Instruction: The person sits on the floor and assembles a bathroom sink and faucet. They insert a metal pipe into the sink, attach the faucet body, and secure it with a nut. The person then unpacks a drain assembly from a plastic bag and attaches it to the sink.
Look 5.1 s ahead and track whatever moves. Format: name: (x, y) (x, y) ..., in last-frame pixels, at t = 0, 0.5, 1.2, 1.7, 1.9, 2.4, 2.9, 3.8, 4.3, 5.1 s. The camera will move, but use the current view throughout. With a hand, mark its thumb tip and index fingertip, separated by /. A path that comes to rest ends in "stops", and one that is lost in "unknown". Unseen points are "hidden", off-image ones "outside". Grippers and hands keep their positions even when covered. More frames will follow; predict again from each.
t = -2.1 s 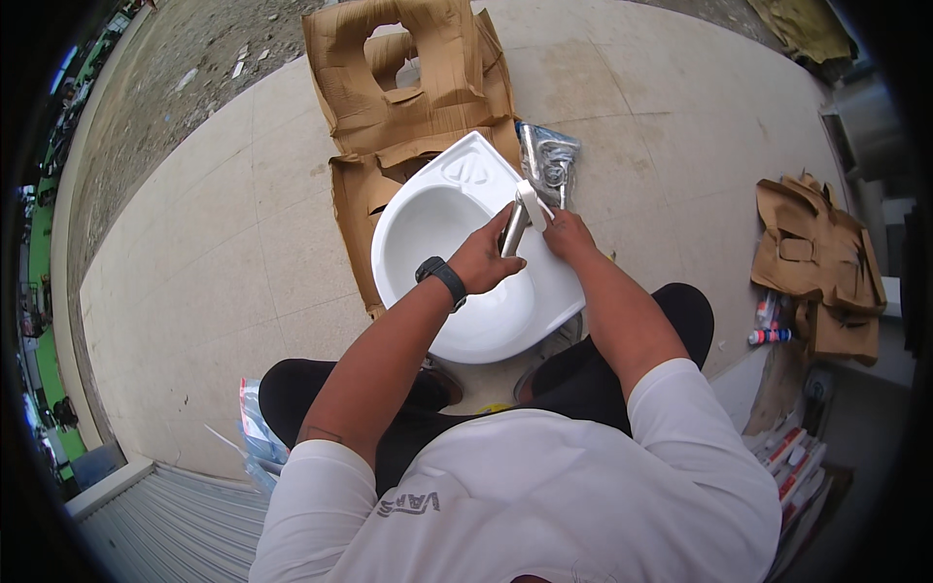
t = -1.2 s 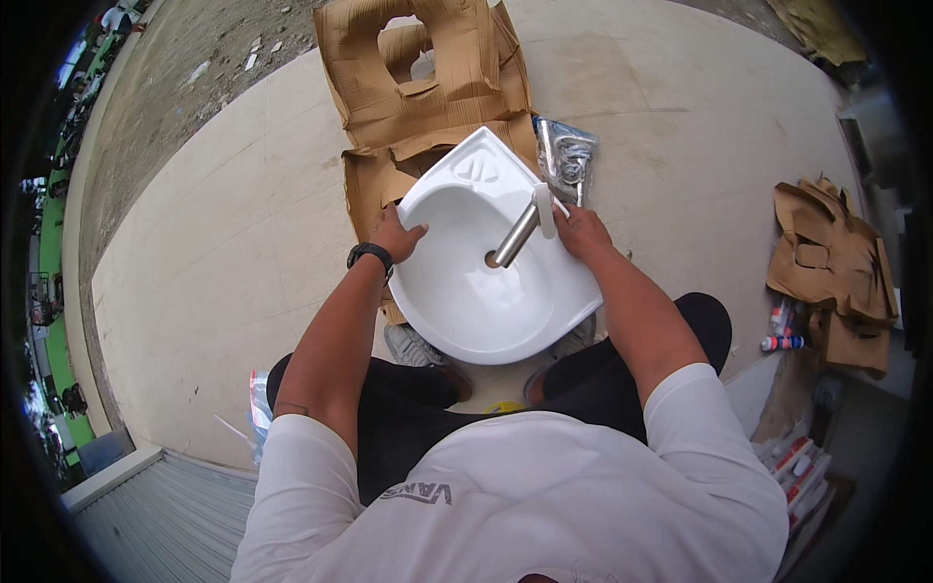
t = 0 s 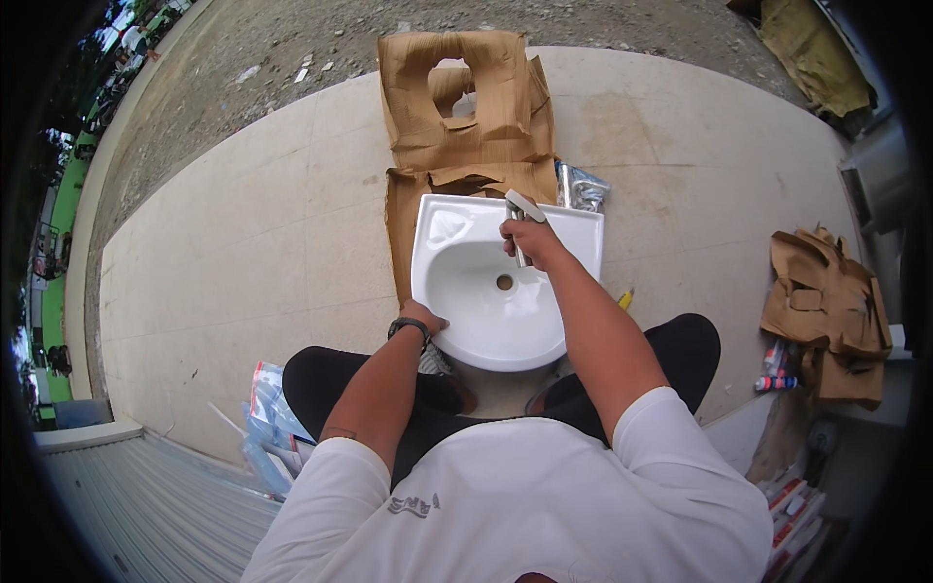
white ceramic sink with faucet: (504, 277) (504, 276) (503, 277) (503, 277) (503, 277) (503, 277) (503, 277) (504, 275) (506, 274) (497, 252)
left hand: (442, 323)/(424, 314) (441, 323)/(420, 313) (441, 323)/(423, 313) (440, 324)/(422, 313) (441, 324)/(420, 312) (441, 323)/(422, 311) (445, 322)/(425, 310) (446, 318)/(413, 307) (425, 257)/(418, 275) (437, 202)/(429, 223)
right hand: (495, 220)/(506, 201) (499, 211)/(506, 198) (498, 206)/(508, 196) (498, 204)/(507, 196) (498, 204)/(507, 195) (497, 204)/(507, 196) (513, 264)/(524, 244) (545, 261)/(557, 258) (582, 226)/(583, 245) (576, 278)/(587, 279)

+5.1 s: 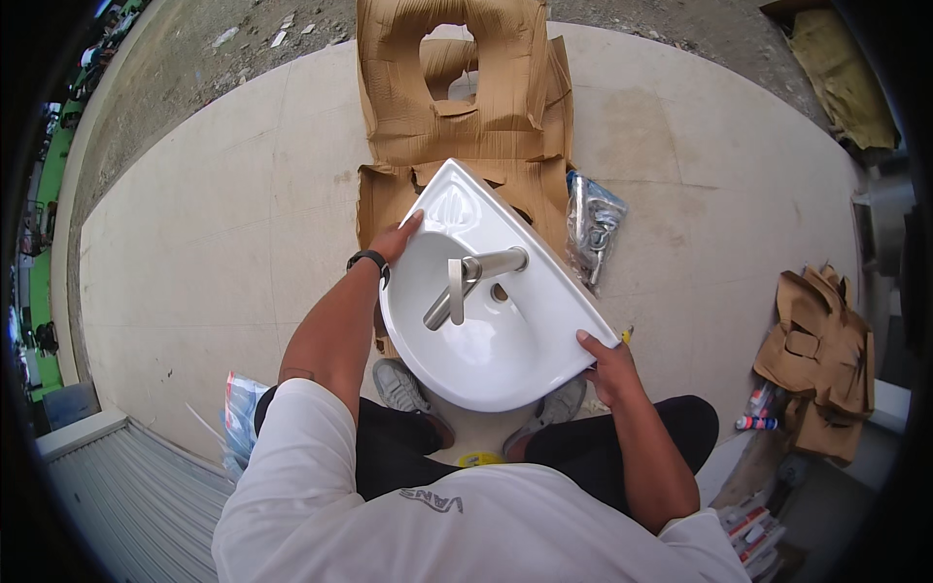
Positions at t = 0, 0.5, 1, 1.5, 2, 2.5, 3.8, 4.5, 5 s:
white ceramic sink with faucet: (488, 296) (475, 306) (476, 303) (481, 338) stops
clear plastic bag of drain parts with blue header: (593, 226) (593, 226) (597, 227) (601, 217) (646, 373) outside (503, 467) (408, 446) (491, 422)
yellow and black utility knife: (625, 337) (625, 337) (625, 337) (625, 337) (625, 337) hidden (657, 327) (585, 425) (768, 469)
left hand: (420, 213)/(411, 230) (443, 208)/(425, 217) (451, 193)/(434, 196) (469, 268)/(444, 235) (610, 454)/(626, 346) (631, 580)/(613, 559) (402, 434)/(440, 408) (319, 391)/(353, 376) (413, 425)/(404, 316)
right hand: (578, 335)/(588, 327) (561, 386)/(554, 382) (562, 287)/(581, 275) (605, 255)/(608, 253) (742, 304)/(742, 288) outside (664, 331)/(663, 320) (532, 407)/(559, 372) (679, 393)/(702, 346)

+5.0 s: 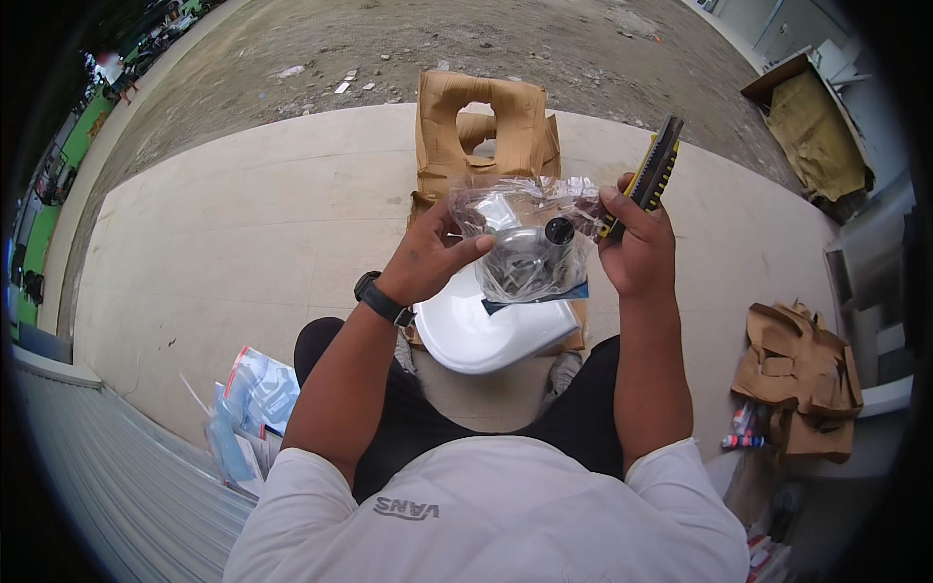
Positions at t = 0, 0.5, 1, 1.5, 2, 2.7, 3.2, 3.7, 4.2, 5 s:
clear plastic bag of drain parts with blue header: (528, 245) (564, 180) (508, 203) (459, 231) (446, 252) (462, 271) (502, 279) (541, 236) (502, 245) (474, 241)
yellow and black utility knife: (646, 178) (725, 198) (649, 211) (609, 217) (556, 220) (573, 210) (590, 187) (666, 189) (609, 205) (534, 229)
left hand: (487, 239)/(482, 203) (525, 259)/(502, 235) (425, 184)/(429, 180) (439, 196)/(446, 184) (444, 222)/(440, 187) (465, 271)/(468, 216) (446, 262)/(490, 220) (492, 251)/(504, 228) (461, 230)/(469, 216) (458, 228)/(451, 194)
right hand: (609, 191)/(615, 179) (707, 180)/(713, 176) (628, 224)/(633, 221) (599, 233)/(594, 224) (572, 239)/(555, 216) (565, 237)/(557, 217) (557, 227)/(565, 202) (632, 192)/(638, 191) (579, 213)/(587, 213) (566, 259)/(545, 241)

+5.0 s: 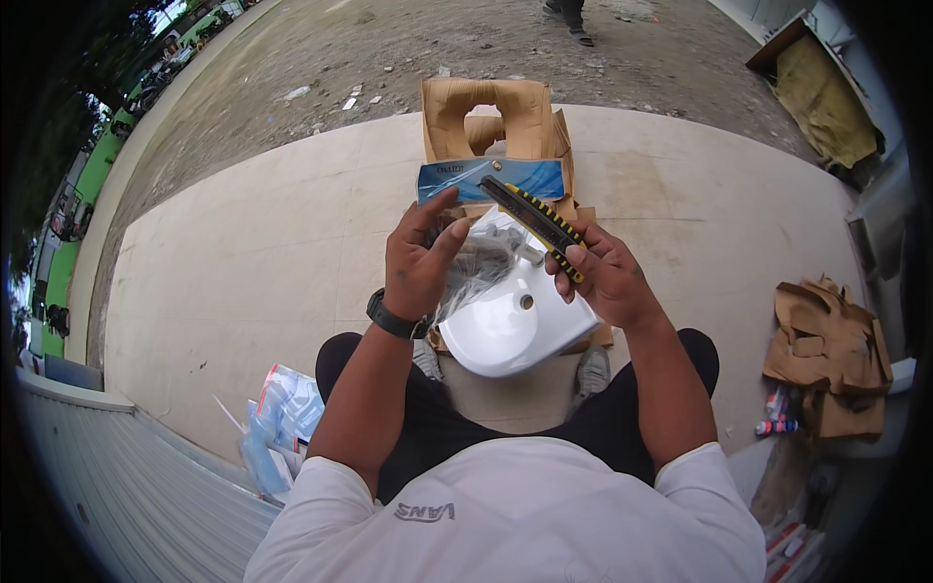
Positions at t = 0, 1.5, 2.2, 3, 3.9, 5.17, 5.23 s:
clear plastic bag of drain parts with blue header: (481, 238) (489, 233) (491, 246) (493, 248) (495, 249) (491, 256) (492, 256)
yellow and black utility knife: (535, 220) (528, 243) (525, 238) (567, 225) (527, 244) (595, 223) (604, 222)
left hand: (463, 226)/(454, 194) (455, 243)/(475, 194) (455, 251)/(483, 209) (447, 254)/(483, 213) (460, 257)/(490, 206) (453, 262)/(482, 214) (448, 261)/(475, 212)
right hand: (574, 247)/(553, 232) (532, 262)/(524, 227) (529, 254)/(519, 226) (571, 236)/(564, 216) (536, 261)/(528, 232) (593, 233)/(596, 221) (603, 230)/(608, 220)

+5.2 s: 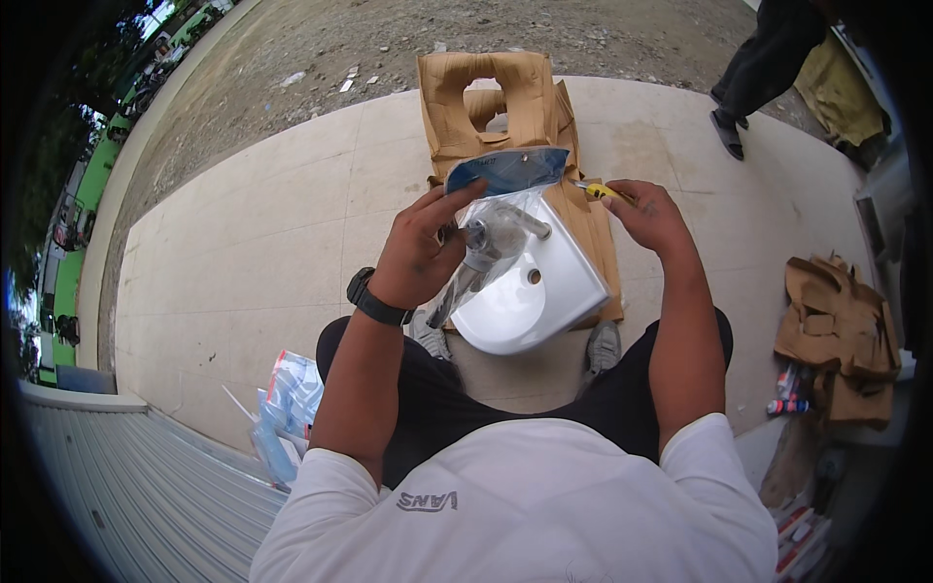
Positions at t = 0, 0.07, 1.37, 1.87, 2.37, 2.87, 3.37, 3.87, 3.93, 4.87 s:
clear plastic bag of drain parts with blue header: (493, 230) (493, 230) (488, 219) (501, 215) (519, 200) (523, 201) (504, 206) (507, 215) (509, 218) (556, 193)
yellow and black utility knife: (602, 192) (612, 191) (632, 180) (636, 238) (621, 270) stops
left hand: (453, 238)/(481, 186) (447, 238)/(474, 184) (447, 223)/(468, 168) (455, 226)/(476, 170) (476, 221)/(502, 167) (477, 220)/(495, 158) (474, 206)/(469, 149) (476, 206)/(472, 149) (478, 207)/(475, 150) (524, 238)/(520, 198)
right hand: (600, 204)/(603, 192) (610, 201)/(616, 191) (638, 178)/(635, 184) (638, 241)/(635, 249) (620, 245)/(624, 243) (547, 202)/(553, 173) (516, 213)/(517, 172) (527, 222)/(523, 208) (528, 220)/(522, 206) (565, 211)/(572, 166)

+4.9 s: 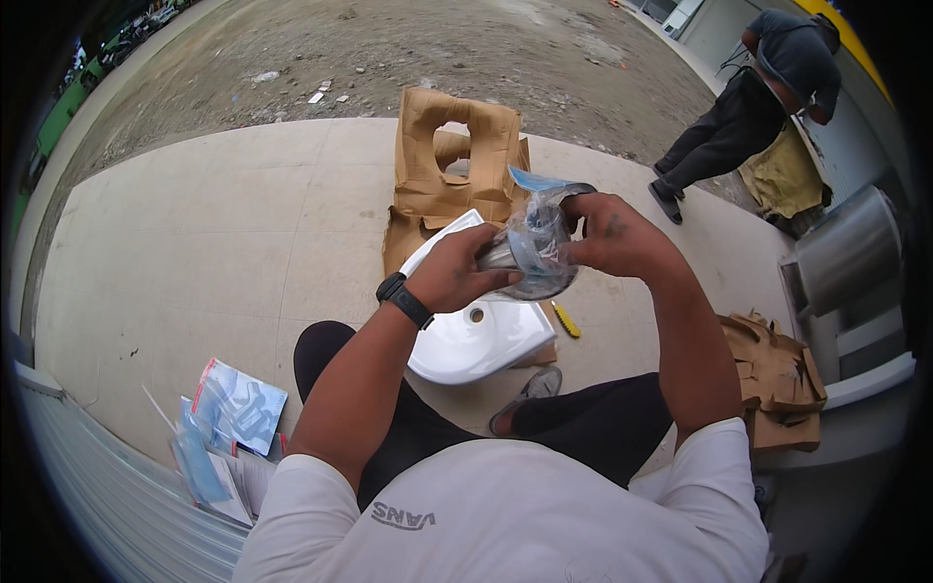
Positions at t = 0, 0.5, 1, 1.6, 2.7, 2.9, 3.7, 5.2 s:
clear plastic bag of drain parts with blue header: (534, 245) (520, 257) (518, 248) (535, 232) (552, 227) (539, 207) (601, 235) hidden
straight metal drain pipe with flange: (532, 240) (526, 242) (523, 241) (525, 241) (666, 163) (709, 219) (629, 301) (514, 264)
left hand: (507, 280)/(505, 244) (495, 280)/(500, 244) (496, 278)/(501, 232) (487, 287)/(494, 243) (504, 271)/(520, 262) (489, 257)/(506, 246) (482, 283)/(483, 263) (523, 295)/(510, 245)
right hand: (556, 260)/(561, 225) (542, 266)/(537, 237) (526, 253)/(533, 233) (555, 226)/(555, 201) (747, 154)/(749, 131) (785, 172)/(763, 142) (641, 227)/(632, 234) (521, 277)/(523, 235)

